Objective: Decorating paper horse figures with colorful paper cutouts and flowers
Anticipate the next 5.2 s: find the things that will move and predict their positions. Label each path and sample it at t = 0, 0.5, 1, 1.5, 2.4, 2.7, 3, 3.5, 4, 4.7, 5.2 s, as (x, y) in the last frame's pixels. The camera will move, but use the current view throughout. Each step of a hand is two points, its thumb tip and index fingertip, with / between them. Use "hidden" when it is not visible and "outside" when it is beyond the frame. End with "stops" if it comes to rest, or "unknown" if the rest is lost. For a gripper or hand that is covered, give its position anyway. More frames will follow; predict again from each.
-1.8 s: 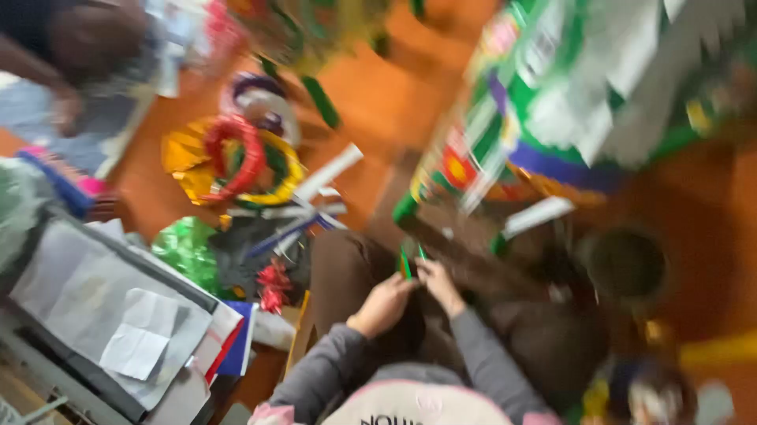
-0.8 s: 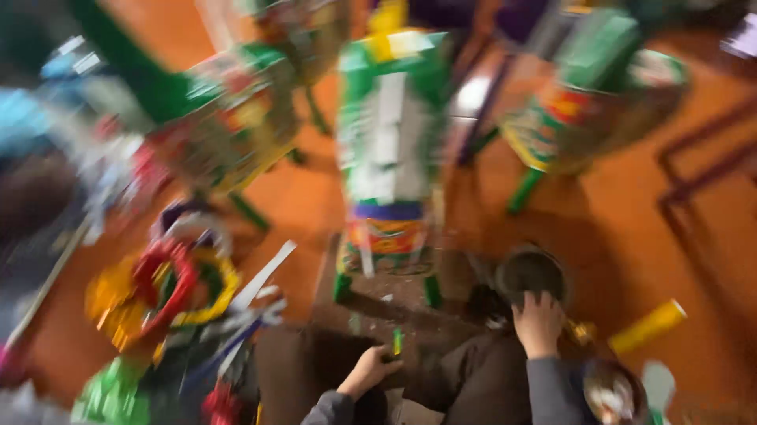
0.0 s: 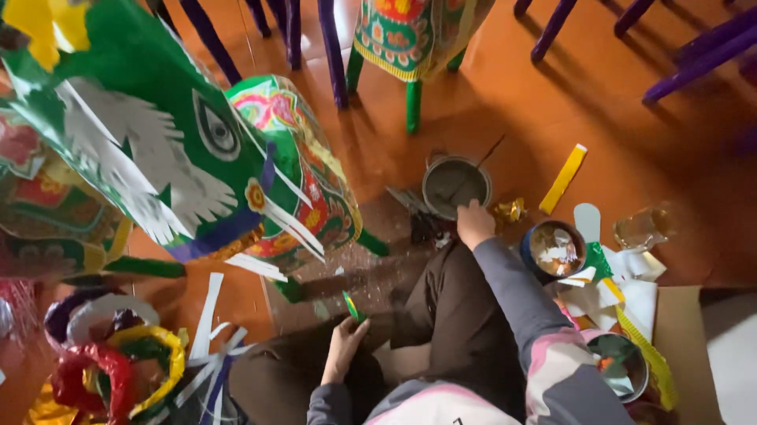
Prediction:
green and yellow paper ear: (351, 306) (345, 309) (408, 215) (406, 189) (406, 195) (404, 201) (393, 199) (390, 206) (393, 234) (82, 330) outside
green and yellow paper ear: hidden hidden hidden hidden hidden hidden (403, 203) (404, 211) (412, 228) (319, 60) outside
thin glue stick: (459, 198) (448, 203) (471, 215) (464, 227) (464, 230) (460, 228) (449, 232) (461, 204) (455, 200) stops
left hand: (369, 322)/(369, 325) (365, 321)/(363, 327) (418, 225)/(421, 230) (417, 196)/(410, 217) (408, 210)/(409, 215) (408, 212)/(414, 213) (397, 215)/(403, 221) (402, 227)/(405, 228) (407, 257)/(403, 258) (108, 322)/(57, 291) (25, 67)/outside
right hand: (463, 218)/(464, 217) (458, 226)/(457, 218) (498, 252)/(494, 235) (499, 257)/(494, 244) (493, 257)/(490, 245) (488, 258)/(486, 247) (480, 258)/(475, 249) (484, 219)/(480, 215) (412, 259)/(408, 255) (317, 110)/(331, 102) outside/(150, 4)

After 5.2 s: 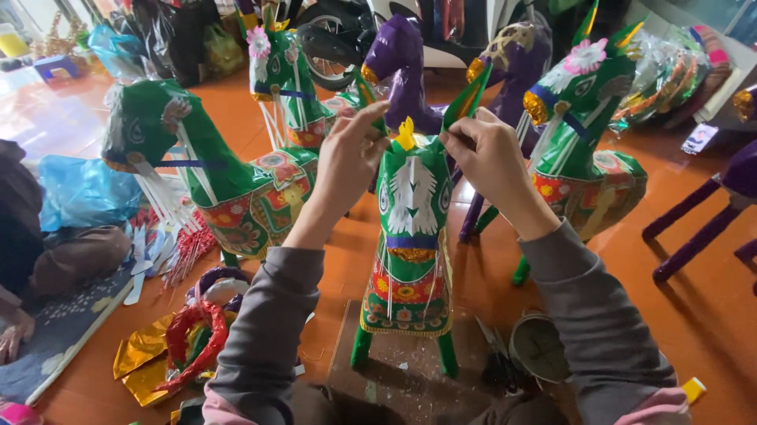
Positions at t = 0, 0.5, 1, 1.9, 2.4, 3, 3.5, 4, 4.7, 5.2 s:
green and yellow paper ear: (368, 97) (381, 117) (378, 123) (373, 118) (383, 125) stops
green and yellow paper ear: (468, 97) (467, 118) (470, 122) (453, 126) (452, 125) (448, 119) (449, 117) (440, 127) stops
left hand: (389, 143)/(388, 103) (378, 166)/(416, 125) (387, 176)/(415, 125) (400, 165)/(418, 119) (392, 182)/(415, 128) (399, 138)/(404, 103) (435, 132)/(437, 97) (362, 227)/(370, 215) (369, 237)/(386, 230) (367, 235)/(390, 240)
right hand: (441, 136)/(446, 140) (463, 173)/(445, 151) (461, 175)/(440, 145) (449, 177)/(424, 154) (457, 173)/(430, 152) (464, 168)/(436, 146) (466, 156)/(454, 136) (446, 245)/(435, 223) (441, 256)/(433, 228) (442, 257)/(431, 235)

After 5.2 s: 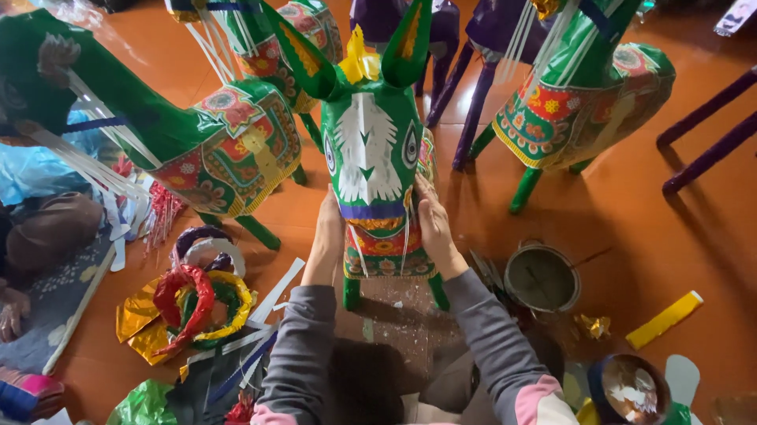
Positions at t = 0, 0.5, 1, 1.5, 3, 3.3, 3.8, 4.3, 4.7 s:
large pink paper flower: hidden hidden outside outside (521, 410) outside (501, 406) (487, 403) (499, 417)
left hand: (335, 188)/(364, 188) (321, 257)/(322, 255) (422, 327)/(426, 327) (433, 331)/(438, 331) (532, 391)/(532, 390) (492, 395)/(493, 398) (512, 403)/(510, 391) (503, 398)/(503, 402) (520, 415)/(518, 418)
right hand: (426, 201)/(414, 174) (515, 292)/(520, 277) outside outside (539, 422)/(536, 415) outside/(569, 422) outside outside outside

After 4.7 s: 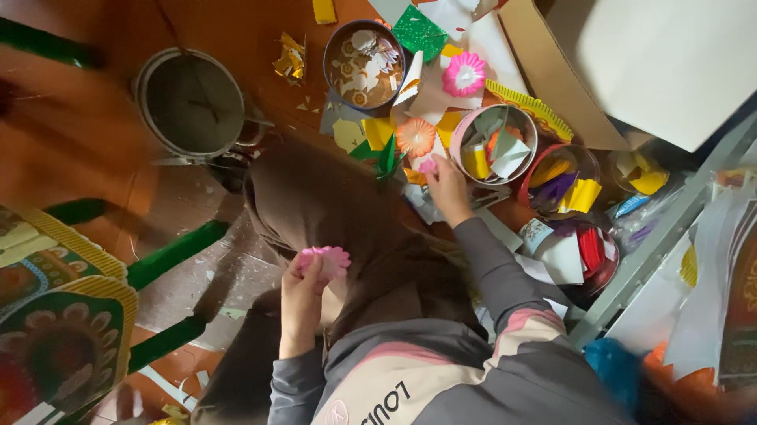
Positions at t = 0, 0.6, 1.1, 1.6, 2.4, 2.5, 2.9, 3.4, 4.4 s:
small purple paper flower: (452, 176) (452, 176) (452, 176) (452, 176) (437, 174) (387, 185) (314, 213) (303, 218) (257, 228)
left hand: (321, 253)/(326, 252) (326, 254)/(333, 253) (330, 255)/(338, 247) (330, 269)/(325, 240) (286, 269)/(284, 252) (288, 276)/(285, 259) (294, 270)/(279, 246) (270, 253)/(265, 245) (237, 278)/(245, 262)
right hand: (426, 173)/(429, 160) (423, 180)/(425, 180) (427, 198)/(424, 200) (561, 241)/(562, 242) (447, 201)/(436, 190) (385, 212)/(375, 205) (301, 249)/(296, 246) (290, 244)/(286, 245) (251, 271)/(236, 270)

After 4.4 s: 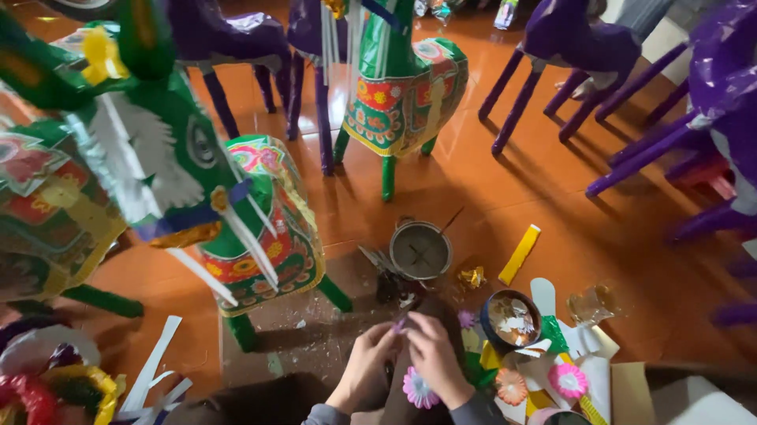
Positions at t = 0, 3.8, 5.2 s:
thin glue stick: (422, 257) (425, 255) (368, 377)
large pink paper flower: (420, 386) (328, 377) (307, 348)
small purple paper flower: (400, 326) (345, 372) (345, 372)
left hand: (395, 333)/(402, 331) (325, 369)/(324, 370) (289, 353)/(293, 351)
right hand: (407, 338)/(402, 328) (425, 246)/(429, 243) (381, 390)/(373, 384)

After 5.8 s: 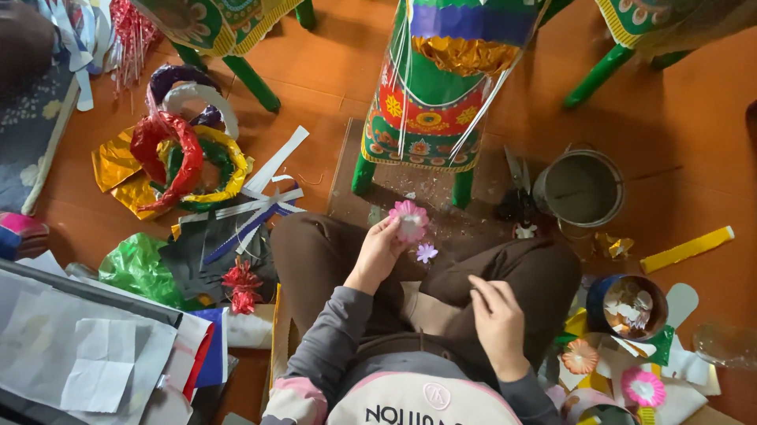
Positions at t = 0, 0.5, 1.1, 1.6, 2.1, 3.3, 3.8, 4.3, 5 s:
thin glue stick: (450, 267) (437, 250) (575, 191) stops
large pink paper flower: (408, 222) (415, 223) (395, 239) (397, 239) (411, 230) (446, 234) stops
small purple paper flower: (426, 253) (426, 253) (426, 253) (429, 236) (416, 255) (438, 237) stops
left hand: (399, 218)/(406, 220) (405, 223)/(412, 224) (389, 233)/(397, 231) (392, 233)/(399, 231) (403, 229)/(410, 226) (415, 239)/(415, 220) (440, 251)/(432, 236) (436, 250)/(422, 218) (444, 253)/(434, 234)
right hand: (476, 292)/(472, 278) (462, 286)/(458, 271) (462, 234)/(462, 224) (430, 239)/(435, 233) (420, 257)/(424, 251) (443, 230)/(455, 226) stops

